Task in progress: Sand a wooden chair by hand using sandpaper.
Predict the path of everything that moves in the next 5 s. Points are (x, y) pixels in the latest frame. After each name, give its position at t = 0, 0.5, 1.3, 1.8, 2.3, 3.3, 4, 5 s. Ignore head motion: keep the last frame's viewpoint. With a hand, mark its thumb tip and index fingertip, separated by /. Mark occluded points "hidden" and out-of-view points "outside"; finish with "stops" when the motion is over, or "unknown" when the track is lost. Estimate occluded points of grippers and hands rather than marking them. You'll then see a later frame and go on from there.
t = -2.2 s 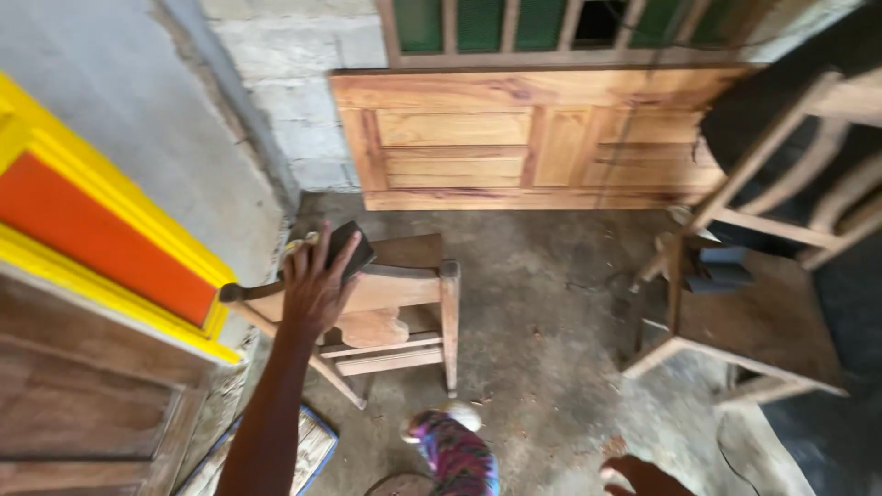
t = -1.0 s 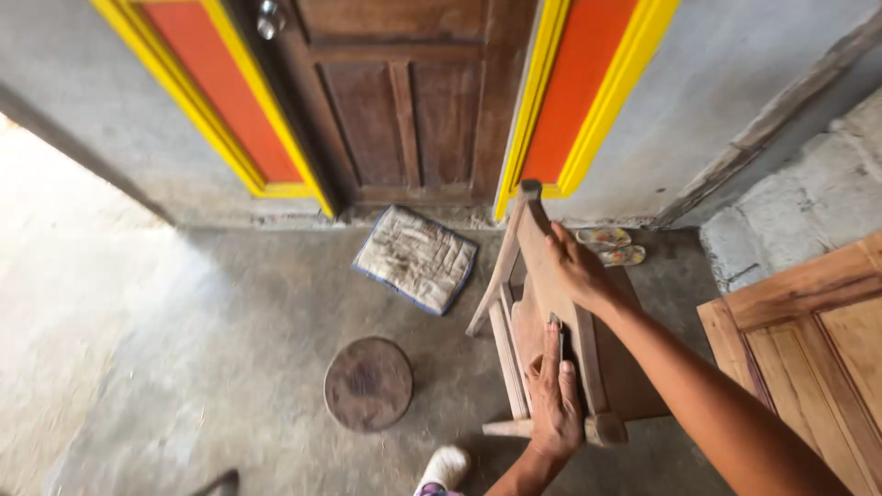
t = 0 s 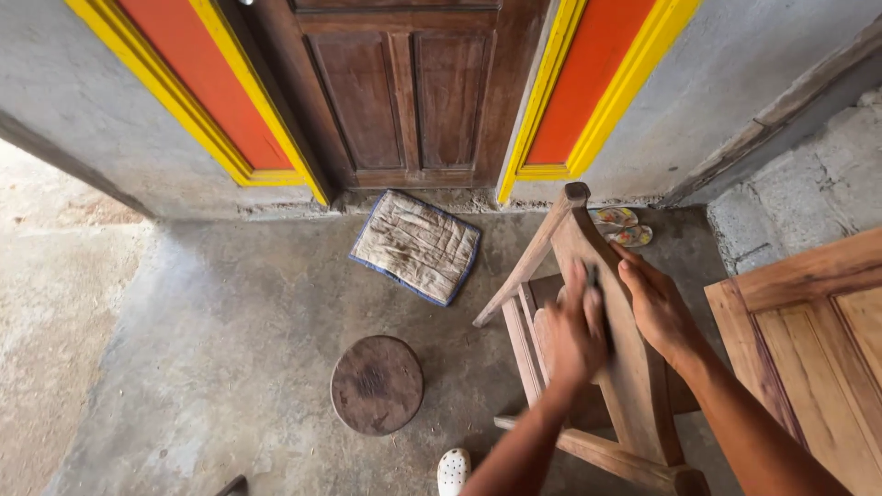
folded dark sandpaper: (588, 278) (581, 262) (600, 278) (569, 234) (578, 242) (628, 328) (582, 238) (552, 236)
left hand: (596, 297)/(580, 265) (584, 271)/(578, 238) (600, 291)/(597, 256) (575, 252)/(560, 224) (587, 264)/(571, 235) (629, 358)/(624, 317) (589, 260)/(574, 230) (563, 254)/(549, 239)

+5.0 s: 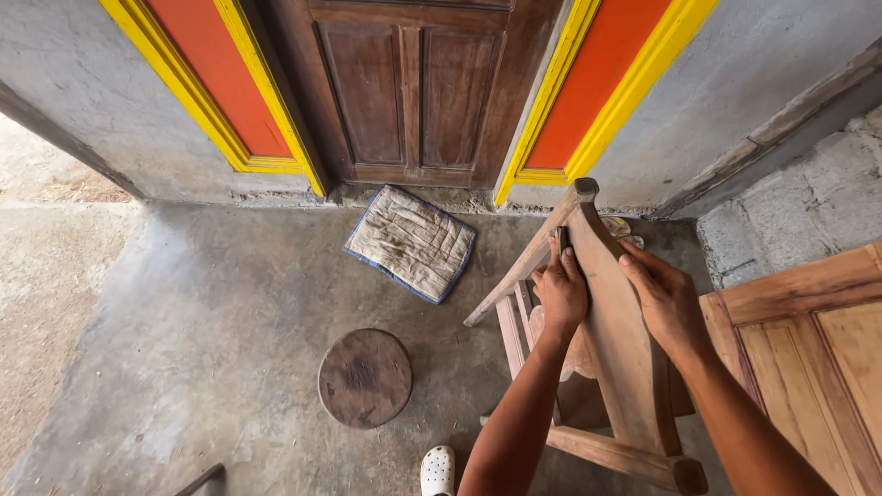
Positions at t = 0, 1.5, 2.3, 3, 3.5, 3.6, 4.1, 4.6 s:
folded dark sandpaper: (561, 240) (589, 337) (565, 281) (588, 348) (589, 374) (588, 359) (583, 332) (616, 390)
left hand: (571, 258)/(557, 242) (593, 356)/(581, 325) (575, 303)/(560, 278) (592, 365)/(586, 340) (590, 383)/(580, 348) (590, 375)/(581, 344) (588, 351)/(579, 318) (614, 410)/(614, 372)
right hand: (626, 264)/(622, 246) (618, 271)/(622, 253) (658, 325)/(646, 297) (645, 345)/(638, 334) (651, 353)/(645, 342) (653, 354)/(643, 344) (658, 352)/(647, 335) (668, 350)/(650, 335)

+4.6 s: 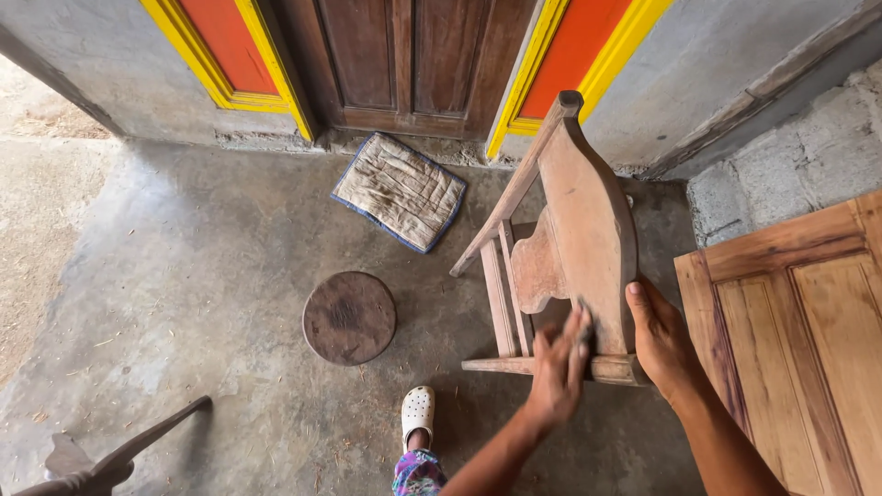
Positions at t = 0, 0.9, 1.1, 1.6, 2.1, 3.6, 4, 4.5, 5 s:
folded dark sandpaper: (584, 328) (604, 299) (573, 211) (577, 196) (554, 164) (538, 158) (521, 182) (534, 163) (524, 181)
left hand: (581, 346)/(584, 312) (596, 325)/(602, 286) (570, 231)/(569, 196) (576, 218)/(577, 179) (563, 208)/(562, 169) (549, 173)/(533, 146) (532, 190)/(520, 168) (539, 190)/(527, 166) (535, 190)/(525, 177)
right hand: (635, 286)/(620, 276) (634, 297)/(619, 287) (632, 296)/(619, 288) (629, 305)/(617, 303) (624, 305)/(620, 297) (601, 241)/(594, 261) stops

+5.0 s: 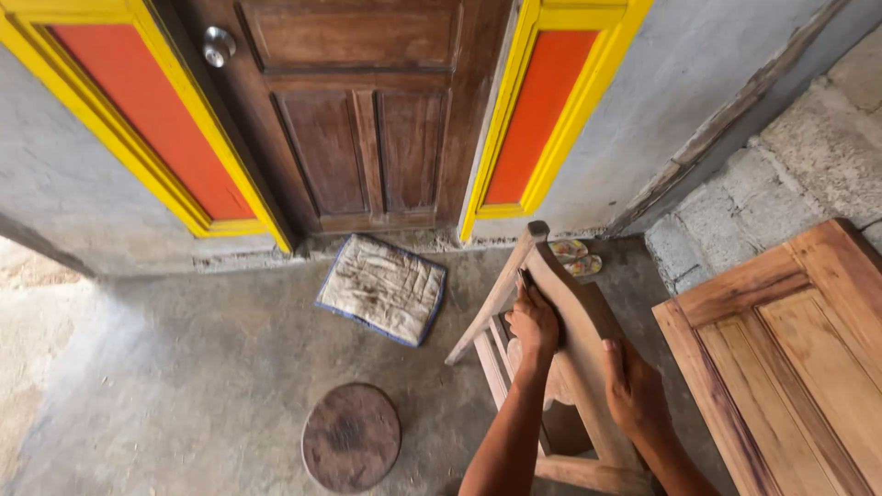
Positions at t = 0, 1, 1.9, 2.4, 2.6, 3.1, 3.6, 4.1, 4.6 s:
folded dark sandpaper: (524, 281) (523, 282) (534, 266) (528, 272) (538, 267) (539, 270) (522, 284) (519, 290) (524, 297)
left hand: (536, 289)/(523, 276) (534, 283)/(523, 267) (542, 275)/(538, 267) (541, 276)/(537, 276) (549, 264)/(548, 260) (544, 272)/(541, 260) (537, 280)/(534, 276) (529, 287)/(523, 277) (532, 299)/(521, 284)

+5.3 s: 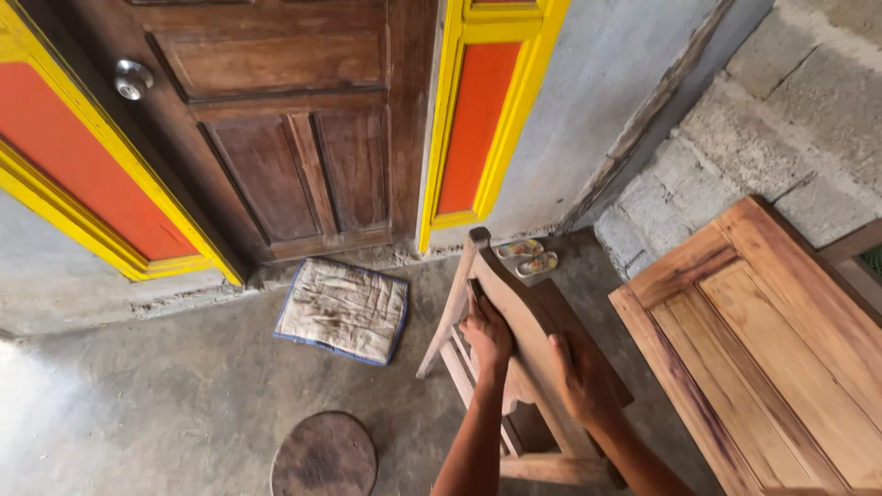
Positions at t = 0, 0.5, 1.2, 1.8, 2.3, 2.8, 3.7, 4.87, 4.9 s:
folded dark sandpaper: (475, 291) (488, 283) (489, 287) (488, 295) (529, 306) (503, 272) (525, 318) (498, 306) (501, 318)
left hand: (485, 290)/(469, 271) (496, 283)/(479, 265) (501, 297)/(483, 276) (497, 294)/(481, 272) (541, 325)/(523, 300) (514, 285)/(498, 259) (531, 336)/(514, 305) (503, 315)/(488, 292) (508, 329)/(491, 303)
right hand: (557, 336)/(556, 349) (558, 336)/(559, 354) (560, 334)/(560, 348) (566, 332)/(566, 348) (548, 289)/(534, 276) (544, 286)/(534, 271) (540, 288)/(528, 275) (536, 299)/(531, 280) (536, 299)/(532, 279)

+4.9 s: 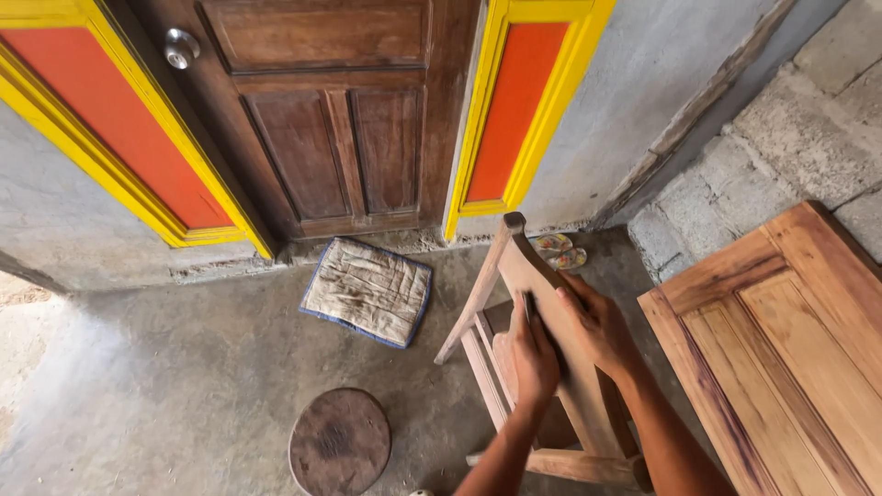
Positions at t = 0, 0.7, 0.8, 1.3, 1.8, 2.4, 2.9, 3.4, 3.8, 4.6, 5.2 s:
folded dark sandpaper: (526, 304) (515, 298) (518, 298) (502, 266) (524, 274) (518, 247) (519, 250) (569, 316) (557, 307) (520, 274) (563, 334)
left hand: (533, 316)/(517, 289) (521, 302)/(508, 285) (525, 302)/(509, 279) (517, 283)/(504, 265) (533, 286)/(521, 263) (536, 271)/(522, 243) (538, 274)/(519, 246) (565, 298)/(551, 267) (569, 325)/(558, 294) (542, 302)/(528, 272) (567, 347)/(556, 314)
right hand: (565, 288)/(562, 267) (558, 290)/(560, 269) (557, 287)/(557, 265) (560, 288)/(562, 269) (562, 283)/(559, 264) (577, 278)/(565, 264) (578, 278)/(564, 268) (588, 285)/(571, 267) (603, 315)/(585, 318) (614, 392)/(612, 365) (622, 363)/(602, 347)

